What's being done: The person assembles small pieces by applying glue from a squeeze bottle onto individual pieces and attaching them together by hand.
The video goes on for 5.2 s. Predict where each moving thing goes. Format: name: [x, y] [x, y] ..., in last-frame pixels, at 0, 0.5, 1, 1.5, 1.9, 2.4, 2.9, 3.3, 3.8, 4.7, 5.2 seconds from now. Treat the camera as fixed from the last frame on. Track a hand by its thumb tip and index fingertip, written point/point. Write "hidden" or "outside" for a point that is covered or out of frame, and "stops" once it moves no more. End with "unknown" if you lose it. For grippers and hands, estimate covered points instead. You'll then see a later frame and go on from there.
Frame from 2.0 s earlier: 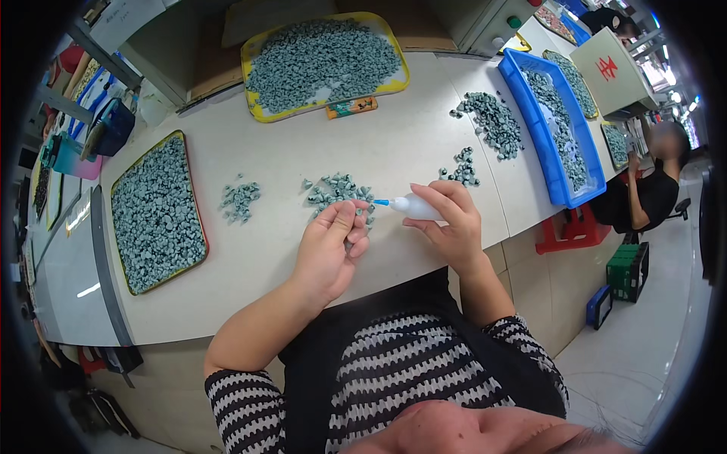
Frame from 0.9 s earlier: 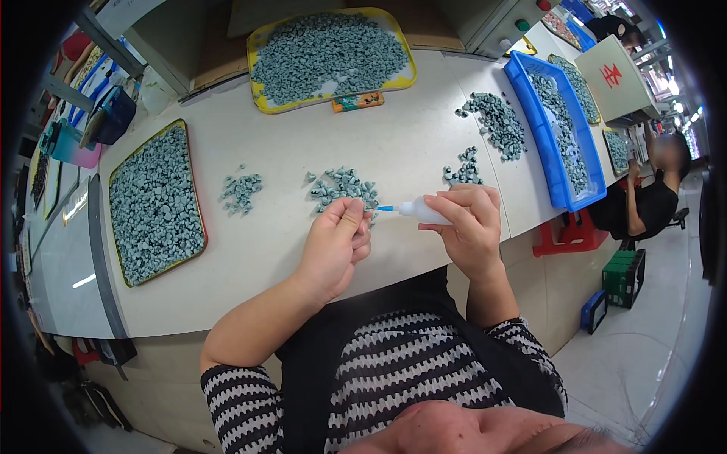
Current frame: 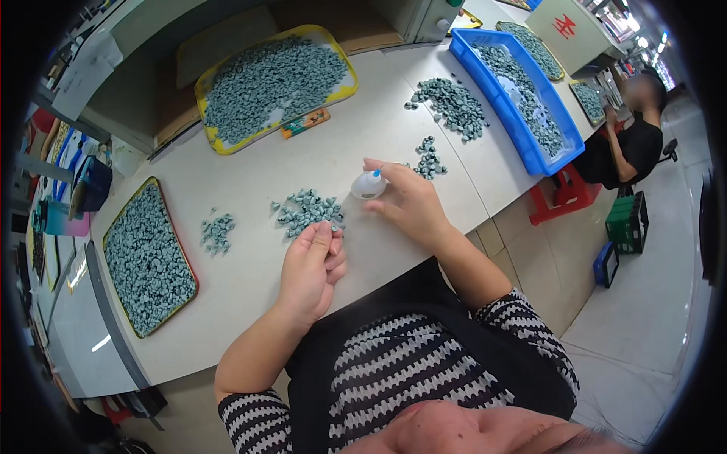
white glue bottle with blue nozzle: [368, 185] [365, 182] [365, 182] [365, 182] [365, 182] [365, 182] [365, 182] [365, 182] [365, 182] [367, 182] [376, 201]
small grey-green cone piece: [337, 228] [340, 232] [334, 233] [324, 232] [323, 231] [321, 232] [318, 234] [312, 235] [320, 230] hidden hidden
small dark green piece: hidden [405, 180] [353, 219] [329, 229] [326, 228] [322, 229] [321, 231] [315, 232] [324, 228] hidden hidden
left hand: [324, 222]/[336, 234] [329, 227]/[341, 239] [322, 228]/[332, 241] [315, 226]/[323, 242] [312, 226]/[321, 241] [309, 227]/[318, 241] [306, 229]/[319, 241] [303, 230]/[310, 242] [310, 226]/[316, 240] [307, 226]/[320, 223] [302, 218]/[322, 221]
right hand: [375, 196]/[371, 168] [414, 188]/[411, 178] [356, 225]/[354, 211] [336, 233]/[330, 219] [338, 232]/[328, 222] [335, 238]/[325, 224] [332, 237]/[323, 224] [327, 239]/[316, 230] [334, 234]/[325, 221] [354, 198]/[355, 159] [357, 212]/[349, 184]

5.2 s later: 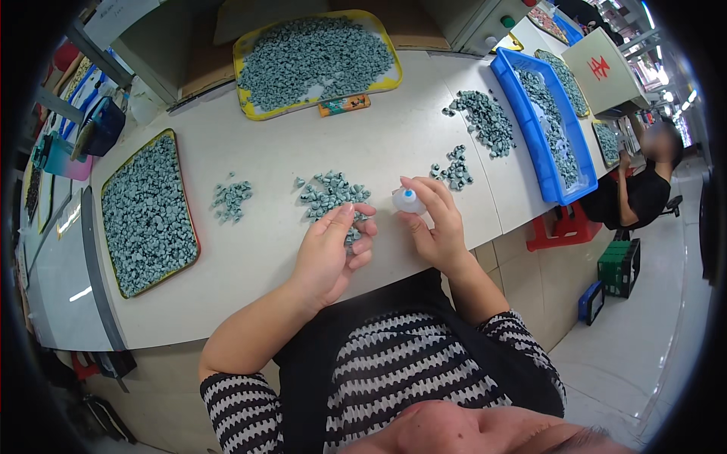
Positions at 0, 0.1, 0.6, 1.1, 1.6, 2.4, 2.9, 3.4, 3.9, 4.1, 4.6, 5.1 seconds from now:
white glue bottle with blue nozzle: [408, 201] [415, 198] [459, 214] [456, 209] [419, 180] [408, 179] [408, 174] [397, 181] [394, 183] [394, 184] [414, 163] [391, 159]
handful of small grey-green pieces: [352, 236] [358, 240] [418, 277] [434, 273] [246, 215] [306, 205] [300, 204] [295, 204] [293, 207] [294, 208] [300, 207] [317, 207]
small grey-green cone piece: hidden hidden hidden hidden hidden [334, 159] [309, 156] [316, 163] [314, 165] [316, 166] [316, 163] [335, 162]
left hand: [350, 205]/[369, 212] [359, 211]/[375, 215] [436, 232]/[440, 216] [449, 212]/[457, 203] [226, 159]/[244, 162] [319, 159]/[339, 156] [296, 157]/[305, 156] [302, 160]/[309, 160] [302, 164]/[306, 161] [302, 164]/[308, 161] [310, 162]/[316, 161] [326, 162]/[333, 159]
right hand: [405, 210]/[406, 180] [412, 210]/[417, 178] [488, 236]/[501, 203] [495, 237]/[506, 194] [425, 182]/[430, 146] [386, 178]/[399, 137] [390, 165]/[394, 125] [394, 162]/[384, 127] [392, 165]/[379, 130] [393, 164]/[380, 129] [399, 147]/[407, 117] [449, 129]/[444, 114]

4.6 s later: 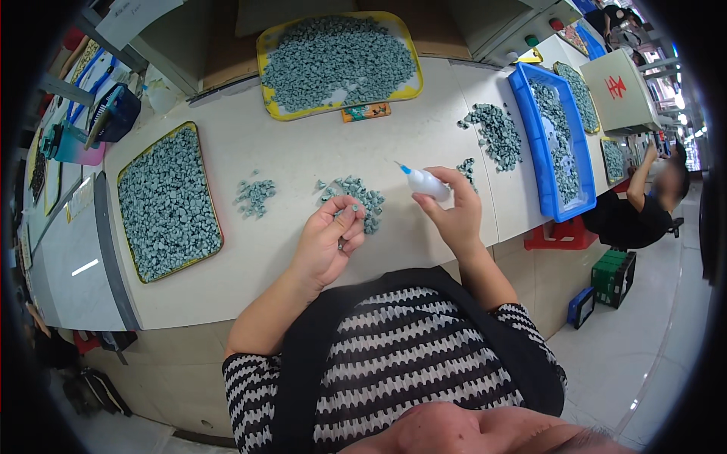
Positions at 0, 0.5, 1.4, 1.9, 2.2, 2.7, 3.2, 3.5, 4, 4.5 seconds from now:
white glue bottle with blue nozzle: [426, 184] [405, 176] stops
handful of small grey-green pieces: [341, 242] [354, 243] [351, 246] [346, 245] [340, 244] [338, 248] hidden hidden hidden [389, 270]
small grey-green cone piece: [354, 208] [369, 208] [373, 211] [368, 211] [362, 211] [358, 215] hidden hidden hidden hidden
small dark green piece: hidden hidden [413, 207] [371, 207] [365, 209] [361, 213] hidden hidden hidden hidden
left hand: [350, 207]/[354, 205] [363, 208]/[367, 204] [365, 210]/[369, 208] [358, 209]/[363, 209] [352, 212]/[357, 213] [349, 217]/[352, 218] [364, 216]/[364, 215] [405, 231]/[403, 230] [409, 236]/[406, 237] [400, 226]/[401, 224]
right hand: [420, 196]/[429, 173] [462, 179]/[459, 165] [416, 209]/[421, 198] [386, 221]/[378, 204] [378, 219]/[372, 205] [376, 223]/[371, 214] [389, 230]/[381, 211] [429, 248]/[427, 230] [436, 254]/[433, 233] [474, 247]/[477, 236]

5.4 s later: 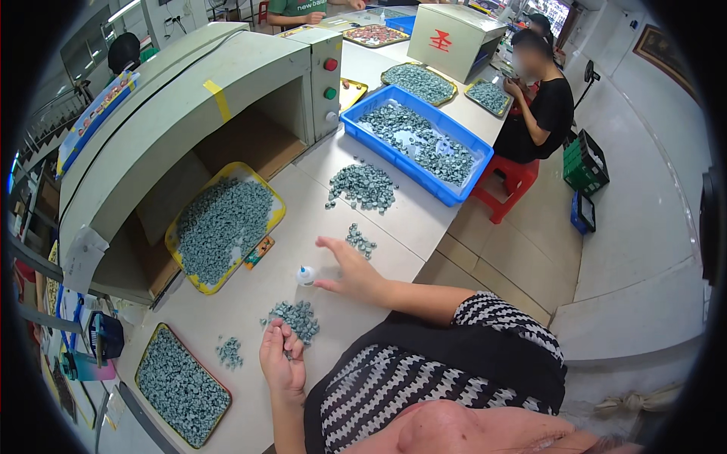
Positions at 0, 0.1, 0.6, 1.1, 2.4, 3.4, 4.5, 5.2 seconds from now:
white glue bottle with blue nozzle: [306, 276] [306, 276] [312, 280] [308, 290] [299, 304] [290, 280] stops
small dark green piece: hidden hidden hidden hidden hidden [299, 291] [259, 336] [258, 336]
left hand: [272, 327]/[280, 323] [272, 328]/[280, 325] [280, 330]/[283, 319] [257, 333]/[261, 330] [236, 340]/[247, 347] unknown
right hand: [322, 279]/[324, 239] [318, 284]/[315, 248] [314, 293]/[309, 272] [290, 313]/[277, 296] [271, 327]/[254, 320] [310, 286]/[298, 284] [266, 337]/[259, 334] [264, 334]/[256, 331]

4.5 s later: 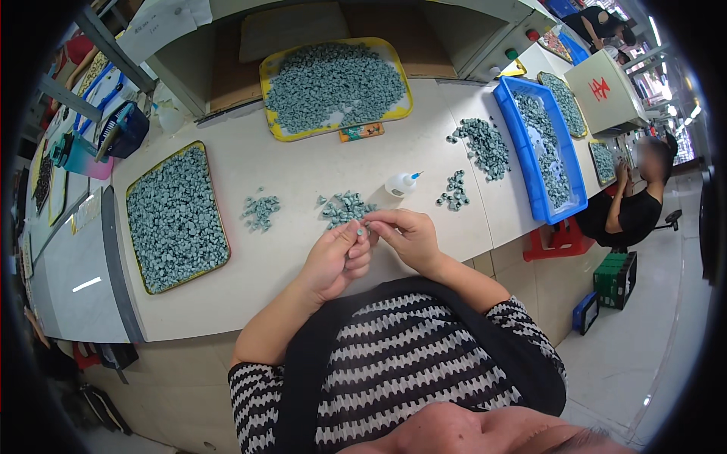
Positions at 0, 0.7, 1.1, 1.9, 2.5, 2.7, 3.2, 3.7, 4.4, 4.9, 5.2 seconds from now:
small dark green piece: [365, 221] [361, 221] [366, 219] [347, 222] [354, 231] [354, 229] stops
right hand: [373, 228]/[367, 219] [371, 223]/[363, 214] [370, 225]/[368, 211] [357, 238]/[352, 228] [361, 233]/[355, 224] [360, 233]/[355, 224] [360, 233]/[357, 224] [359, 232]/[359, 223] [363, 230]/[362, 221] [358, 244]/[356, 229] [362, 236]/[356, 222]

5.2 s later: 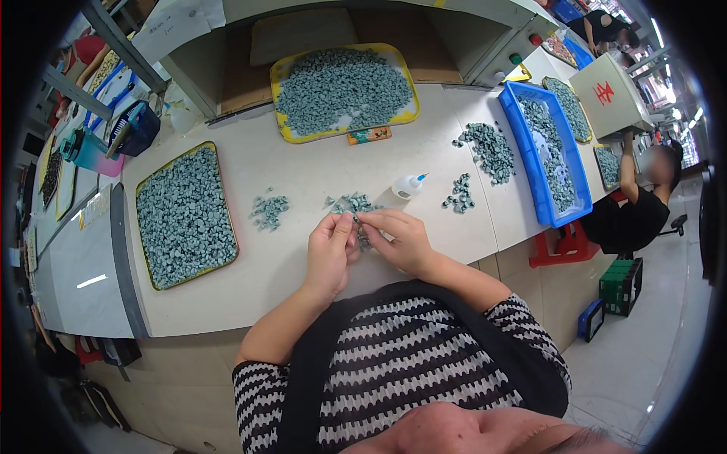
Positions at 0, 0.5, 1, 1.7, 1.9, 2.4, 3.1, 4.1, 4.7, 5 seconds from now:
white glue bottle with blue nozzle: [407, 186] [407, 186] [407, 186] [408, 191] [404, 207] [405, 210] [400, 214] [411, 191] stops
handful of small grey-green pieces: hidden hidden [337, 233] [339, 240] [340, 242] [342, 247] hidden [363, 248] [358, 252] [358, 254]
small grey-green cone piece: hidden hidden hidden hidden [363, 220] [349, 211] [352, 219] [374, 214] [372, 219] [376, 222]
small dark green piece: hidden hidden hidden hidden hidden hidden hidden hidden [450, 192] [386, 219]
left hand: [343, 213]/[350, 227] [349, 217]/[355, 229] [330, 206]/[343, 216] [361, 220]/[372, 219] [351, 216]/[363, 218] [341, 211]/[349, 213] [343, 211]/[349, 217] [366, 213]/[373, 215] [363, 216]/[369, 220] [366, 220]/[372, 226]
right hand: [368, 230]/[362, 215] [366, 226]/[362, 215] [383, 219]/[377, 209] [402, 204]/[408, 177] [398, 210]/[401, 182] [404, 219]/[404, 195] [411, 217]/[401, 202] [443, 194]/[444, 173] [449, 200]/[453, 193] [393, 225]/[392, 214]

